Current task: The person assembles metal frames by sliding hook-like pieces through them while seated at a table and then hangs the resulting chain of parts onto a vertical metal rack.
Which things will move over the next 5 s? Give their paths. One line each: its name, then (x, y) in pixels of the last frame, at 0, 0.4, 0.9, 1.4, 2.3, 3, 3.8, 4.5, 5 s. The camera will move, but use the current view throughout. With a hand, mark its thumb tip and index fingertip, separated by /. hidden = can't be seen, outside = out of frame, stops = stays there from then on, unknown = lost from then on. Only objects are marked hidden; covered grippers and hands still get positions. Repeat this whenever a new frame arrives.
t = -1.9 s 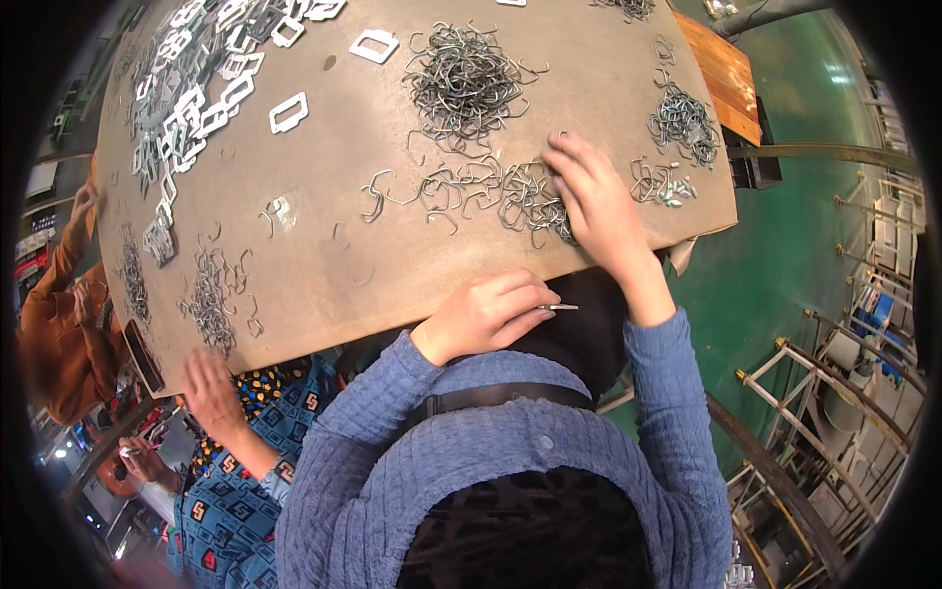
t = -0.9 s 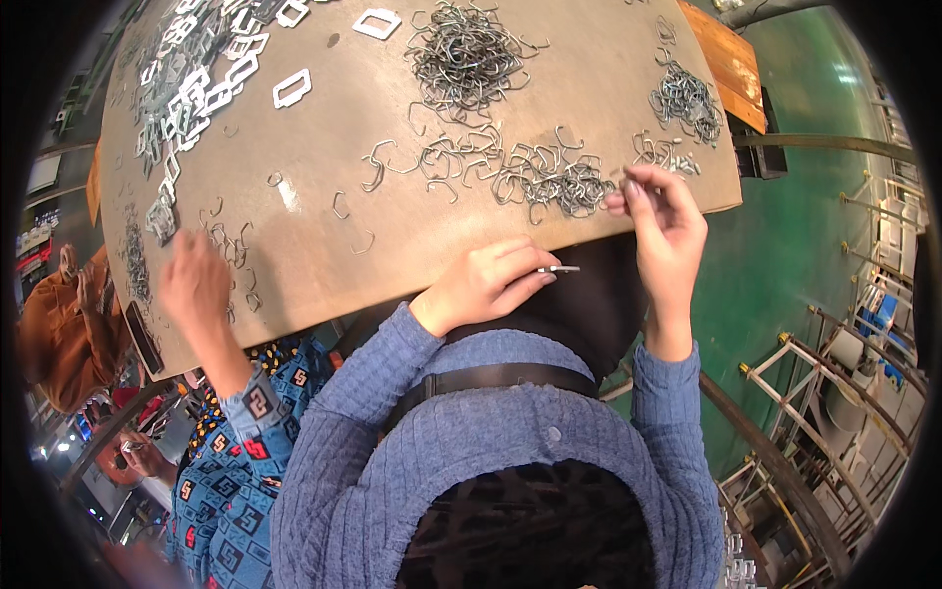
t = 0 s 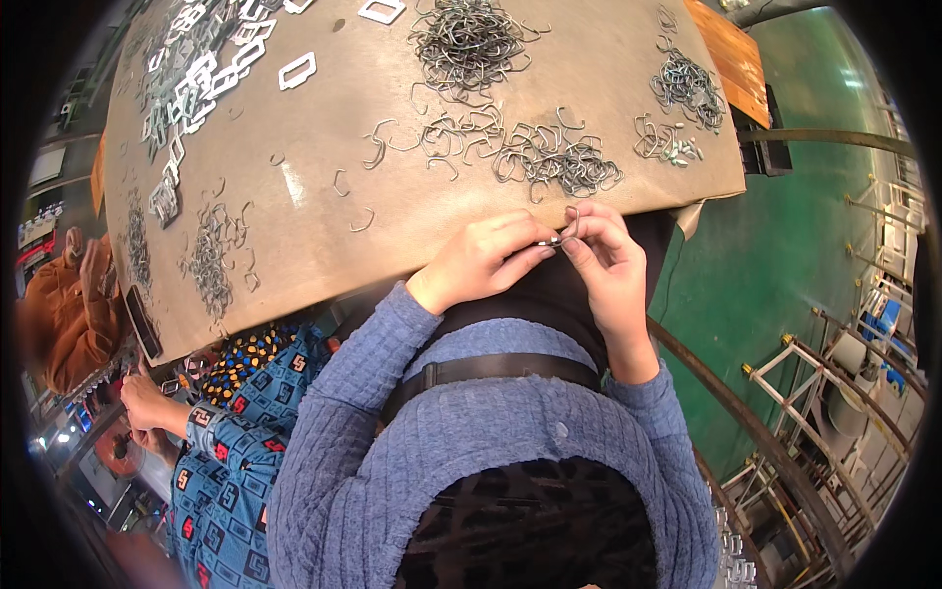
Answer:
chain of metal frames and hooks: (549, 243) (562, 248) (551, 258) (540, 260) (539, 252) hidden hidden hidden hidden
flat silver metal frame: (297, 71) (297, 71) (362, 103) (447, 154) (569, 284) (528, 251) (524, 248) (535, 248) (544, 244)
bent wire hook: (567, 230) (589, 261) (574, 269) (553, 269) hidden hidden hidden hidden hidden
left hand: (540, 251)/(548, 238) (470, 156)/(481, 126) (295, 54)/(293, 45) (429, 136)/(444, 121) (548, 291)/(574, 267) (529, 263)/(546, 248) (529, 261)/(545, 248) (535, 256)/(542, 242) (539, 250)/(547, 236)
right hand: (560, 242)/(569, 233) (570, 263)/(582, 263) (565, 273)/(576, 270) (550, 275)/(560, 271) (545, 279)/(557, 261) (485, 141)/(480, 118) (517, 166)/(518, 153) (551, 250)/(556, 248) (553, 238)/(554, 232)

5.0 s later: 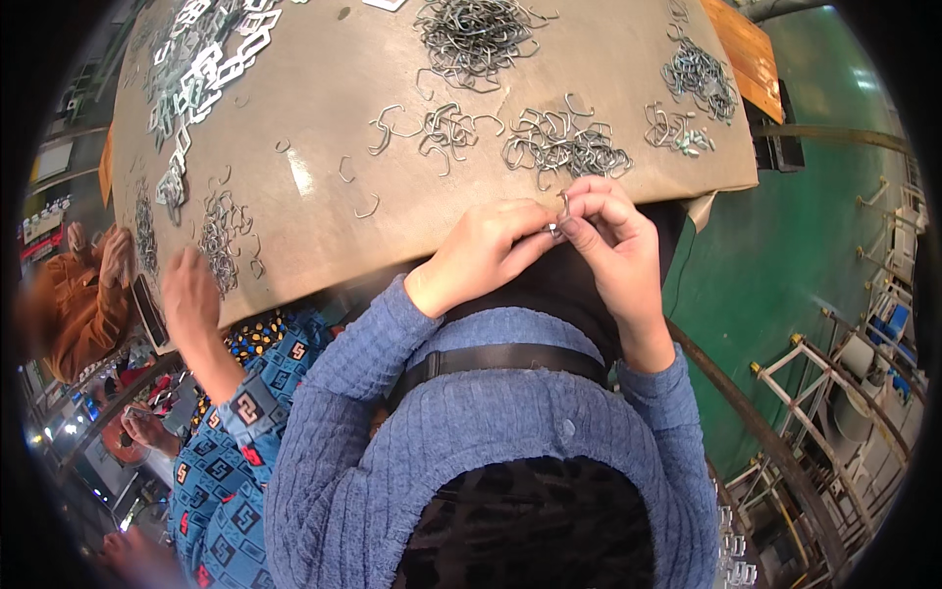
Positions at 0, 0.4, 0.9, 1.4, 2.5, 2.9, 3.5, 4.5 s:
chain of metal frames and hooks: hidden hidden (546, 240) (548, 242) (553, 250) (559, 258) (525, 244) (526, 234)
flat silver metal frame: (551, 230) (558, 223) (547, 258) (547, 263) hidden hidden hidden hidden
flat silver metal frame: outside outside outside (368, 23) (551, 209) (548, 218) (553, 245) (555, 227)
bent wire hook: (564, 206) (578, 207) (569, 261) (566, 264) (566, 251) hidden hidden hidden
left hand: (546, 237)/(555, 223) (559, 240)/(565, 221) (390, 14)/outside (389, 29)/(352, 23) (552, 209)/(546, 196) (547, 223)/(541, 210) (543, 252)/(545, 246) (548, 238)/(548, 229)
right hand: (560, 225)/(561, 219) (572, 229)/(581, 217) (558, 276)/(571, 267) (556, 276)/(567, 270) (561, 265)/(569, 256) (557, 267)/(566, 256) (594, 175)/(596, 159) (615, 175)/(611, 161)

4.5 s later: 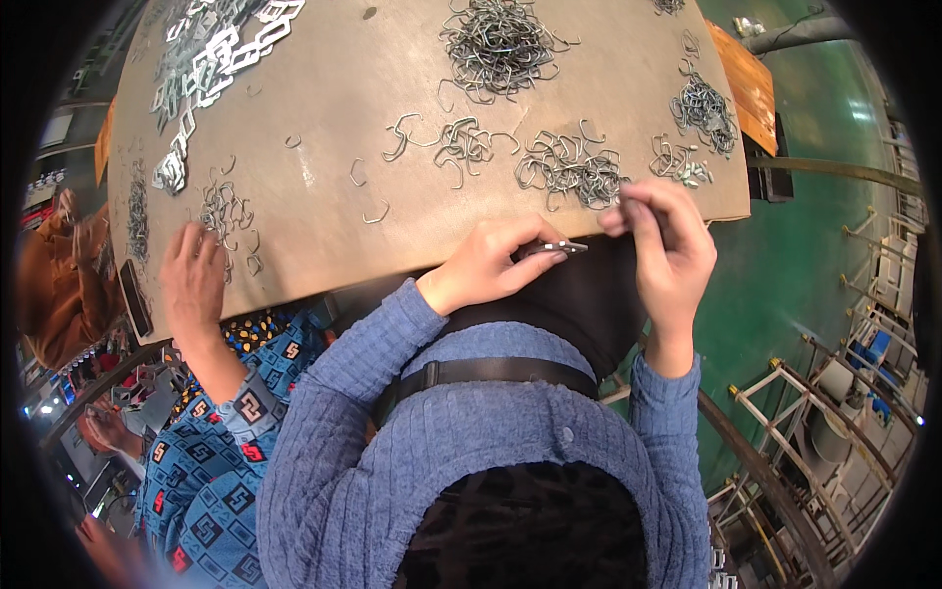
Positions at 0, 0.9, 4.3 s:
bent wire hook: (620, 203) (583, 238) hidden
left hand: (551, 258)/(551, 249) (568, 257)/(572, 239) (526, 221)/(534, 232)
right hand: (623, 204)/(621, 190) (582, 243)/(588, 239) unknown

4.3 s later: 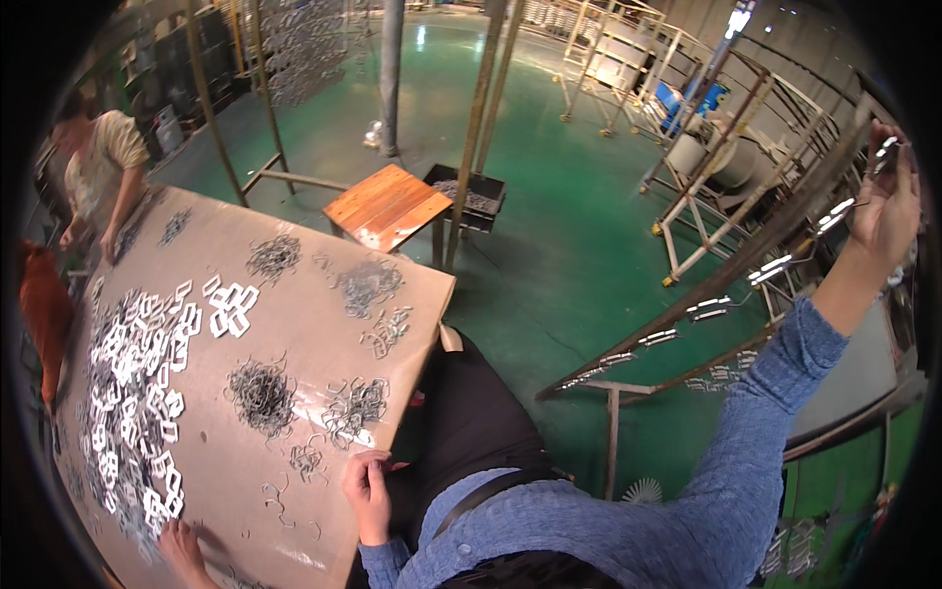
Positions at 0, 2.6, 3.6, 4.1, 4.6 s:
tangled pile of wire hooks: (261, 396) (261, 396) (273, 379) (262, 380) (262, 380)
left hand: (375, 460)/(385, 459) (389, 461)/(390, 459) (306, 383)/(274, 355) (215, 399)/(192, 387) (158, 497)/(147, 515)

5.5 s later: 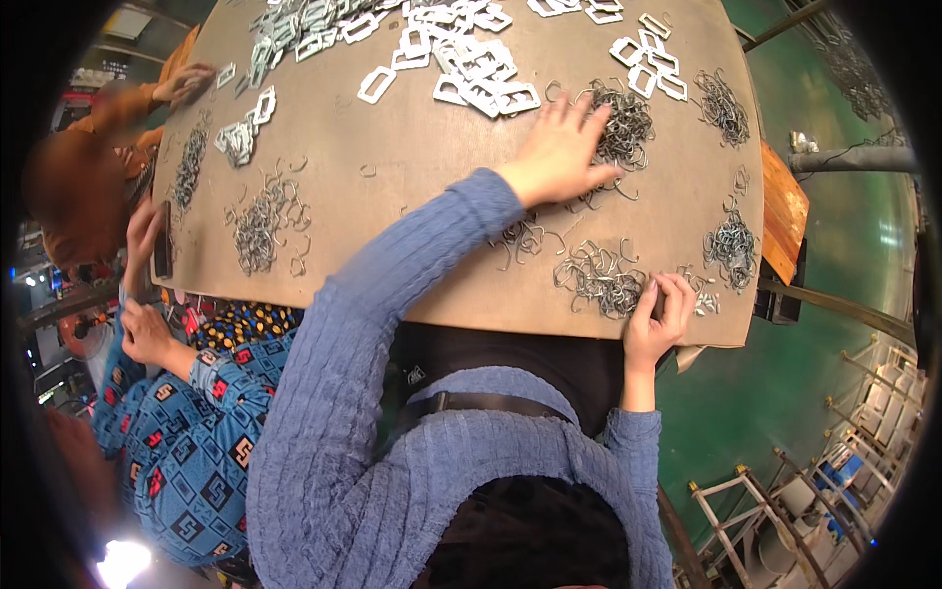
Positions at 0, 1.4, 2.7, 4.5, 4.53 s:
tangled pile of wire hooks: (615, 130) (629, 164) stops
left hand: (613, 168)/(603, 104) (609, 157)/(614, 127) (546, 271)/(544, 244) (484, 243)/(481, 200) (486, 242)/(484, 199)
right hand: (652, 285)/(655, 277) (654, 284)/(659, 278) (586, 239)/(588, 231) (629, 271)/(634, 265) (636, 280)/(642, 274)

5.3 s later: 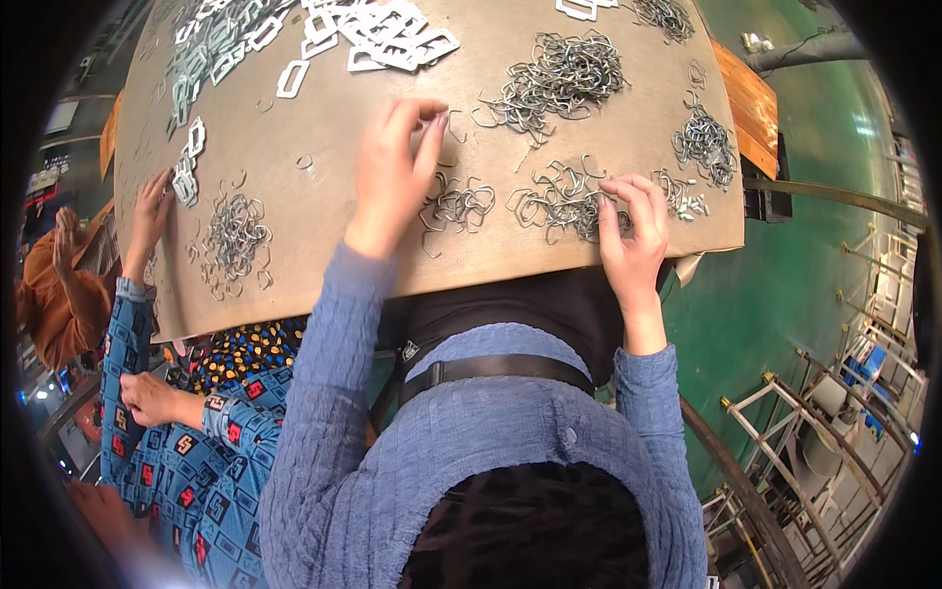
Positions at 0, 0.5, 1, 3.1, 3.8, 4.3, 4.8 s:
flat silver metal frame: (434, 47) (434, 47) (434, 47) (421, 52) (531, 212) (543, 214) (543, 208)
bent wire hook: hidden hidden hidden (599, 221) (579, 187) (579, 200) (579, 213)
left hand: (443, 130)/(441, 117) (440, 166)/(437, 158) (503, 151)/(503, 136) (442, 105)/(436, 88) (528, 206)/(528, 188) (530, 212)/(526, 195) (533, 215)/(530, 193)
right hand: (604, 198)/(606, 184) (497, 130)/(501, 117) (533, 144)/(535, 131) (603, 220)/(604, 210) (572, 204)/(569, 201) (585, 202)/(576, 191) (601, 206)/(586, 194)

